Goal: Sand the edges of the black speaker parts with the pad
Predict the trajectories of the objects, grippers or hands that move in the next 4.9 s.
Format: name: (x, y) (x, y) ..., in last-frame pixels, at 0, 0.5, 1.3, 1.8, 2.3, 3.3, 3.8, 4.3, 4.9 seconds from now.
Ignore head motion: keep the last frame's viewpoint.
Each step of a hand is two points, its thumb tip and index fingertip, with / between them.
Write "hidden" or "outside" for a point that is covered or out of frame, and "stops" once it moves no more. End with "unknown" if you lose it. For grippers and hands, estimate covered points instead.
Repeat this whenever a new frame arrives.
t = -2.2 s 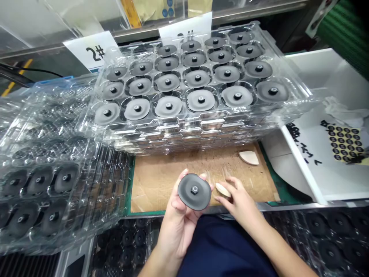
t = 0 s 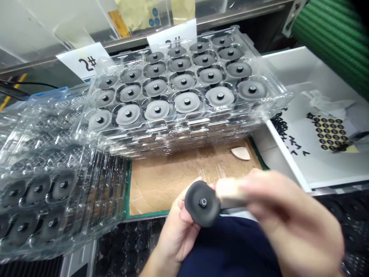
black speaker part: (202, 204) (203, 204) (180, 190) (186, 197) (192, 203) (205, 218) (207, 221) (201, 212) (191, 202)
white triangular sanding pad: (229, 190) (207, 185) (206, 196) (195, 210) (194, 197) (198, 201) (209, 197) (197, 195) (183, 193)
left hand: (192, 208)/(203, 181) (194, 219)/(201, 180) (169, 200)/(177, 173) (188, 202)/(184, 176) unknown
right hand: (234, 191)/(220, 179) (213, 186)/(192, 195) (207, 188)/(202, 187) (191, 206)/(176, 206) (213, 198)/(194, 203) (231, 200)/(211, 195) (213, 201)/(196, 206) (202, 189)/(184, 197) (201, 186)/(187, 178)

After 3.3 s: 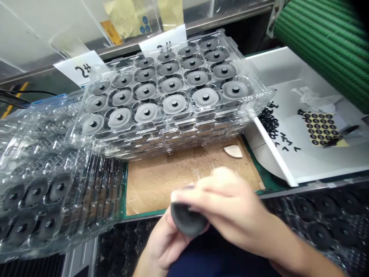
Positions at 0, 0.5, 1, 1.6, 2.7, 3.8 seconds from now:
black speaker part: (189, 213) (191, 216) (187, 208) (178, 199) (189, 220) (191, 208)
white triangular sanding pad: (180, 197) (192, 194) (182, 192) (171, 191) (168, 197) (203, 172)
left hand: (176, 206)/(188, 186) (189, 215)/(199, 195) (179, 205)/(188, 183) (173, 195)/(175, 174) (190, 213)/(197, 193) (199, 226)/(170, 178)
right hand: (210, 194)/(192, 190) (194, 196)/(179, 202) (186, 186)/(170, 194) (185, 183)/(173, 176) (184, 195)/(163, 193) (203, 214)/(199, 205)

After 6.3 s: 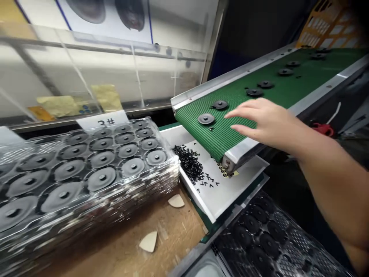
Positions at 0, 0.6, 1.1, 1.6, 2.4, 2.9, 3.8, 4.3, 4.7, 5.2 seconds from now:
white triangular sanding pad: (149, 242) (149, 242) (149, 242) (149, 242) outside (134, 275) (105, 258) (147, 264) (147, 249) outside
black speaker part: (206, 119) (190, 122) outside outside outside outside outside outside outside outside
right hand: (238, 133)/(236, 121) (184, 139)/(178, 108) outside outside outside outside (98, 271)/(87, 269) (141, 274)/(141, 256) (140, 251)/(144, 243) outside

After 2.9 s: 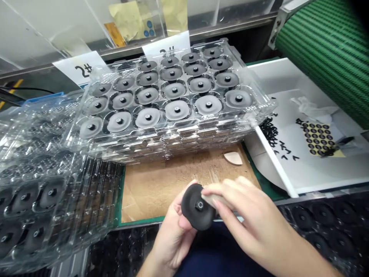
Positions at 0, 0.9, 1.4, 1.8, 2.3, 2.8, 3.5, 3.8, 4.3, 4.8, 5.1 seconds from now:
white triangular sanding pad: (214, 201) (181, 175) (199, 190) (199, 180) (179, 214) (220, 196) (193, 218) (193, 221) (184, 223) (202, 185) (207, 182)
black speaker part: (198, 207) (175, 210) (160, 195) (158, 197) (174, 197) (182, 188) (182, 198) (182, 204) (177, 200) (169, 184) (170, 185)
left hand: (191, 215)/(194, 182) (158, 215)/(180, 192) (145, 200)/(158, 182) (144, 203)/(154, 183) (173, 201)/(175, 179) (174, 196)/(178, 173) (187, 200)/(184, 180) (186, 208)/(182, 183) (173, 206)/(169, 181) (166, 188)/(161, 170) (167, 192)/(163, 172)
right hand: (213, 203)/(198, 201) (180, 182)/(171, 176) (196, 193)/(195, 183) (195, 179)/(197, 175) (176, 203)/(164, 205) (218, 190)/(211, 191) (184, 205)/(173, 209) (193, 211)/(182, 214) (190, 214)/(178, 213) (200, 182)/(195, 183) (200, 183)/(194, 181)

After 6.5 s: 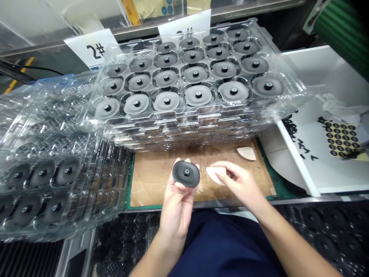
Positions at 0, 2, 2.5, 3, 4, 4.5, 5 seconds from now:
white triangular sanding pad: (216, 174) hidden hidden (156, 202) (173, 188) (191, 189) hidden
black speaker part: (186, 174) hidden hidden (176, 223) (176, 179) (181, 199) (182, 216)

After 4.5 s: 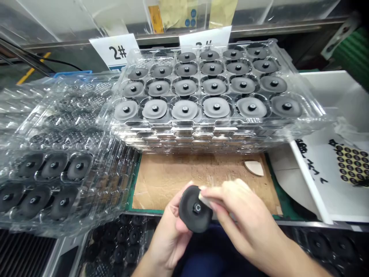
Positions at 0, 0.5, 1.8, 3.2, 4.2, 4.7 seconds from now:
white triangular sanding pad: (208, 200) hidden (174, 208) (222, 172) (226, 174) (226, 174)
black speaker part: (195, 209) (197, 227) (194, 224) (184, 207) (199, 225) (154, 251)
left hand: (185, 220)/(192, 184) (185, 223)/(203, 197) (174, 217)/(186, 187) (161, 212)/(179, 185) (213, 251)/(193, 193) (147, 258)/(149, 257)
right hand: (212, 206)/(198, 202) (200, 209)/(183, 209) (197, 205)/(180, 204) (222, 173)/(219, 165) (211, 231)/(208, 212) (176, 242)/(176, 227)

